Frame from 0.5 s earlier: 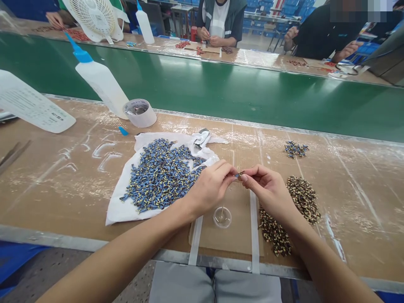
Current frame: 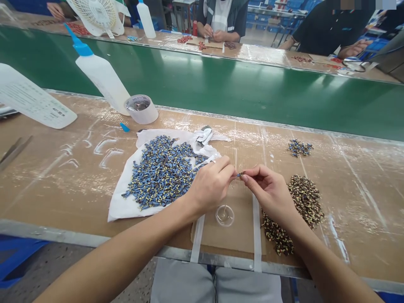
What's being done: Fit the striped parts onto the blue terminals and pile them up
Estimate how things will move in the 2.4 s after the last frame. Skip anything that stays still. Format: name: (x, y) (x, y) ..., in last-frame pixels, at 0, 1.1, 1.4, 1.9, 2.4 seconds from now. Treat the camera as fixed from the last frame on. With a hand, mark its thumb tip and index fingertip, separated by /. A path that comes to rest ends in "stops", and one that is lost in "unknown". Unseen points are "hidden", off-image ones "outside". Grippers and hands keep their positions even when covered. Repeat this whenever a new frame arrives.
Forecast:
left hand: (235, 174)/(233, 179) (232, 178)/(235, 184) (239, 179)/(242, 174) (234, 178)/(232, 188) (227, 184)/(230, 189)

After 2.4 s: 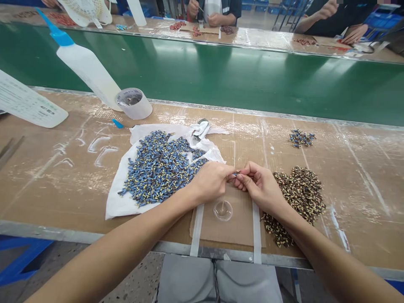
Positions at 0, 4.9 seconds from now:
left hand: (225, 179)/(228, 183) (209, 145)/(209, 148)

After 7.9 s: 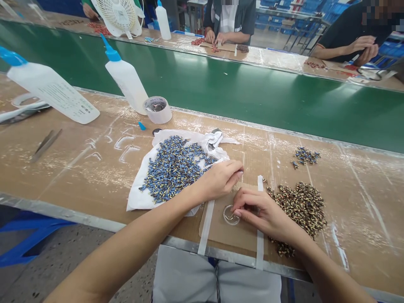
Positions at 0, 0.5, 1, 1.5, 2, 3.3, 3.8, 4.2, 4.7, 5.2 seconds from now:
small blue terminal: (242, 171) (242, 175) (243, 181) (245, 185) (245, 185) (242, 178) (241, 174) (239, 174) (243, 174) (245, 177)
small brown and yellow striped part: hidden hidden hidden hidden hidden hidden hidden hidden (266, 173) (254, 175)
wooden toothpick: (232, 215) (232, 214) (238, 209) (254, 178) (251, 180) hidden (232, 210) stops
left hand: (241, 173)/(243, 177) (244, 175)/(245, 176) (245, 184)/(246, 182) (248, 190)/(248, 190) (247, 191)/(248, 191) (243, 182)/(244, 179) (242, 177)/(240, 178) (241, 176)/(239, 177) (244, 178)/(243, 177) (244, 180)/(247, 180)
right hand: (236, 213)/(238, 217) (235, 212)/(237, 217) (246, 200)/(245, 206) (264, 175)/(261, 176) (257, 179)/(255, 181) (236, 215)/(228, 210) (283, 175)/(279, 178) (266, 179)/(257, 178) (270, 172)/(266, 174) (254, 177)/(256, 176)

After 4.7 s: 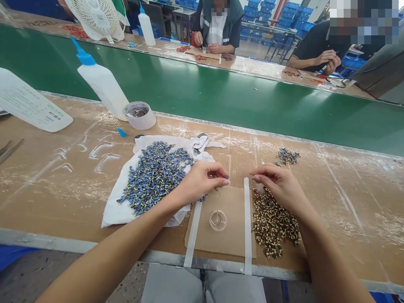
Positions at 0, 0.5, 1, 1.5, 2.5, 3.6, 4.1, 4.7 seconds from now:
small blue terminal: (228, 179) (231, 182) (230, 181) (230, 181) (231, 188) (231, 181) (232, 181) (229, 184)
small brown and yellow striped part: (251, 176) (239, 180) (235, 174) (233, 179) (233, 187) (234, 181) stops
left hand: (229, 183)/(229, 182) (229, 185)/(233, 185) (229, 182)/(231, 185) (228, 181)/(229, 185) (225, 186)/(225, 194) (228, 181)/(228, 184) (229, 182)/(228, 184) (224, 186)/(223, 195)
right hand: (255, 175)/(251, 177) (239, 181)/(241, 180) (237, 179)/(237, 173) (234, 182)/(234, 181) (234, 191)/(235, 194) (235, 184)/(235, 175) (235, 184)/(234, 184) (233, 185)/(233, 190)

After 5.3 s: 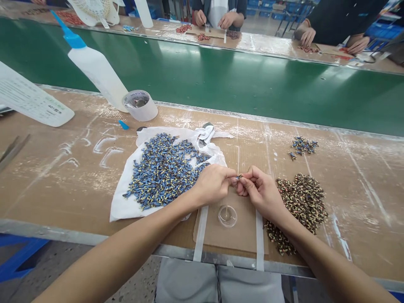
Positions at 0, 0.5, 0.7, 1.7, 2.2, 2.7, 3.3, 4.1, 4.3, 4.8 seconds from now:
small blue terminal: (238, 177) (238, 175) (239, 176) (295, 146) hidden hidden hidden hidden hidden hidden
small brown and yellow striped part: (241, 175) (241, 172) (241, 174) (297, 145) hidden hidden hidden hidden hidden hidden
small blue terminal: hidden hidden hidden hidden hidden hidden (226, 168) (236, 175) (236, 177) (237, 179)
wooden toothpick: (227, 212) (227, 212) (227, 212) (227, 212) (227, 212) (227, 212) (227, 212) (229, 214) (229, 214) (237, 207)
left hand: (230, 181)/(234, 190) (234, 179)/(231, 188) (232, 180)/(232, 189) (216, 170)/(214, 169) (208, 169)/(204, 169) (203, 170)/(198, 174) (227, 170)/(230, 169) (236, 176)/(239, 179) (236, 179)/(239, 178) (239, 182)/(241, 183)
right hand: (239, 178)/(243, 186) (243, 174)/(242, 179) (242, 176)/(242, 184) (296, 143)/(295, 144) (322, 136)/(317, 136) (314, 139)/(309, 137) (247, 188)/(239, 185) (229, 208)/(229, 212) (230, 214)/(231, 218) (243, 199)/(245, 205)

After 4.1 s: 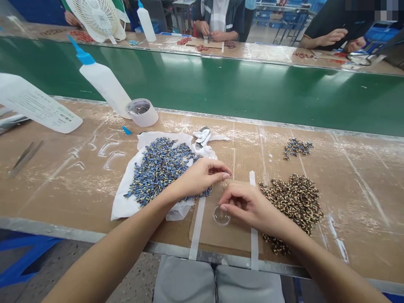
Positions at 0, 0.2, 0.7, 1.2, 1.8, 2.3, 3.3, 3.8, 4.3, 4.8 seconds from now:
small blue terminal: (230, 175) (230, 177) (231, 179) (233, 182) (232, 182) (233, 183) (233, 175) (231, 172) (225, 165) (218, 163)
wooden toothpick: (222, 212) (223, 212) (230, 206) (240, 176) (238, 177) (238, 179) (218, 211) stops
left hand: (230, 176)/(233, 179) (230, 179)/(234, 178) (232, 182)/(235, 183) (236, 188)/(236, 188) (235, 187)/(235, 189) (236, 188)/(235, 189) (233, 178)/(235, 179) (231, 174)/(234, 174) (225, 168)/(228, 168) (217, 165)/(221, 166)
right hand: (222, 207)/(223, 210) (223, 212)/(224, 216) (234, 197)/(236, 203) (248, 173)/(247, 176) (244, 176)/(243, 178) (243, 179)/(242, 182) (291, 155)/(289, 153) (264, 183)/(260, 185) (251, 177)/(250, 180) (255, 174)/(248, 176)

